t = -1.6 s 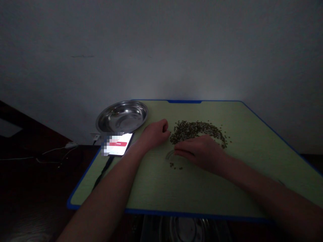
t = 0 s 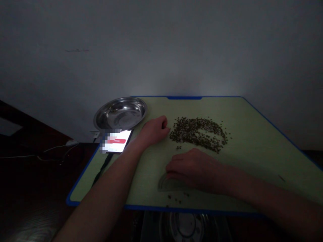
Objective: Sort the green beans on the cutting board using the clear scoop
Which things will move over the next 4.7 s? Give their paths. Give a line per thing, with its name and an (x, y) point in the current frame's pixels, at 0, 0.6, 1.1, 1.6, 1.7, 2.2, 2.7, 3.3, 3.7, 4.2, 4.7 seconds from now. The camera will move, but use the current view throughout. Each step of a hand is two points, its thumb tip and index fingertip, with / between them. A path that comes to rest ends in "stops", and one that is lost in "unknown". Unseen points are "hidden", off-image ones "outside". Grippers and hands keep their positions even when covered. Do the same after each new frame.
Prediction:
clear plastic protractor scoop: (172, 184) (165, 189) (158, 193) (167, 197) (170, 197) (183, 196) (193, 200) (213, 139) (232, 128) (235, 128) (231, 115)
left hand: (166, 129)/(164, 129) (165, 129)/(164, 129) (165, 129)/(163, 128) (165, 129)/(163, 129) (166, 129)/(163, 128) (165, 129)/(163, 129) (165, 129)/(163, 128) (163, 126)/(161, 125) (163, 123)/(162, 122) (166, 120)/(164, 125) (165, 123)/(163, 128)
right hand: (169, 176)/(173, 177) (177, 174)/(157, 176) (172, 178)/(153, 180) (171, 186)/(158, 187) (171, 186)/(160, 187) (180, 187)/(177, 187) (189, 195)/(190, 189) (216, 136)/(220, 138) (235, 124)/(235, 124) (238, 126)/(238, 127) (235, 109)/(229, 110)

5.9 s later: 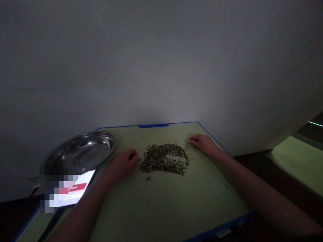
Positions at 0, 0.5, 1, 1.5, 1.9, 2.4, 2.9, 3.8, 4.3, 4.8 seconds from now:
clear plastic protractor scoop: (191, 146) (198, 159) (201, 177) (189, 187) (180, 193) (193, 197) (178, 213) (189, 151) (194, 145) (190, 144)
right hand: (188, 141)/(188, 142) (195, 152)/(195, 153) (196, 167)/(200, 171) (186, 175)/(192, 182) (176, 181)/(182, 185) (189, 184)/(198, 192) (171, 201)/(181, 204) (183, 146)/(191, 153) (192, 139)/(193, 143) (188, 139)/(189, 140)

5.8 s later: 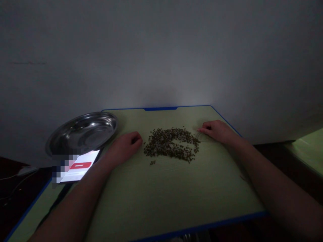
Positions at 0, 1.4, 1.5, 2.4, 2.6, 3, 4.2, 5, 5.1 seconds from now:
clear plastic protractor scoop: (203, 135) (216, 148) (221, 149) (217, 148) (216, 151) (212, 161) (204, 173) (192, 164) (183, 169)
right hand: (197, 129)/(206, 134) (206, 140)/(218, 143) (210, 138)/(220, 143) (210, 141)/(213, 144) (212, 144)/(212, 145) (208, 154)/(207, 153) (201, 164)/(208, 165) (186, 154)/(193, 158) (177, 159)/(186, 165)

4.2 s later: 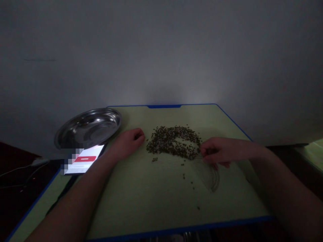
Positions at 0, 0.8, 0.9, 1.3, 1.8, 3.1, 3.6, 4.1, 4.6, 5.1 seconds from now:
clear plastic protractor scoop: (207, 173) (194, 162) (185, 167) (155, 188) (154, 158) (187, 163) (186, 177) (204, 195) (188, 197) (176, 195)
right hand: (204, 164)/(211, 164) (189, 152)/(196, 157) (179, 157)/(188, 163) (159, 181)/(159, 183) (155, 153)/(153, 156) (185, 157)/(184, 159) (186, 171)/(186, 173) (206, 184)/(217, 187) (190, 185)/(200, 187) (173, 186)/(175, 189)

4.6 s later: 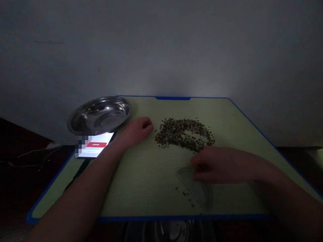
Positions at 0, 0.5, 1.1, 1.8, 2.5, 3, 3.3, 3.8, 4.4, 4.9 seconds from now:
clear plastic protractor scoop: (196, 187) (184, 184) (180, 206) (204, 134) (221, 128) (226, 142) (221, 154) (225, 165) (217, 164) (210, 164)
right hand: (198, 176)/(208, 179) (181, 176)/(183, 179) (176, 199)/(176, 203) (205, 125)/(210, 134) (217, 122)/(223, 128) (220, 136)/(228, 140) (214, 147)/(227, 150) (222, 157)/(232, 161) (211, 155)/(216, 158) (204, 154)/(210, 157)

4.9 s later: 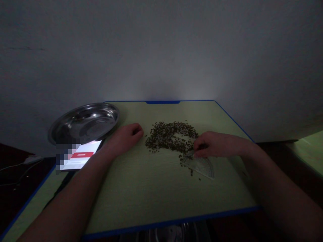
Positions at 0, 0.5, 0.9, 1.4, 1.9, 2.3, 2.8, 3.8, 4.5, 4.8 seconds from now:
clear plastic protractor scoop: (200, 165) (207, 171) (200, 179) (200, 171) (183, 184) (187, 179) (173, 197) (174, 204) (173, 209) (173, 209)
right hand: (194, 156)/(200, 159) (202, 163)/(210, 165) (197, 169)/(207, 171) (197, 162)/(206, 164) (182, 173)/(190, 176) (184, 170)/(192, 174) (168, 187)/(172, 188) (168, 193)/(174, 193) (165, 199)/(170, 198) (164, 200)/(168, 199)

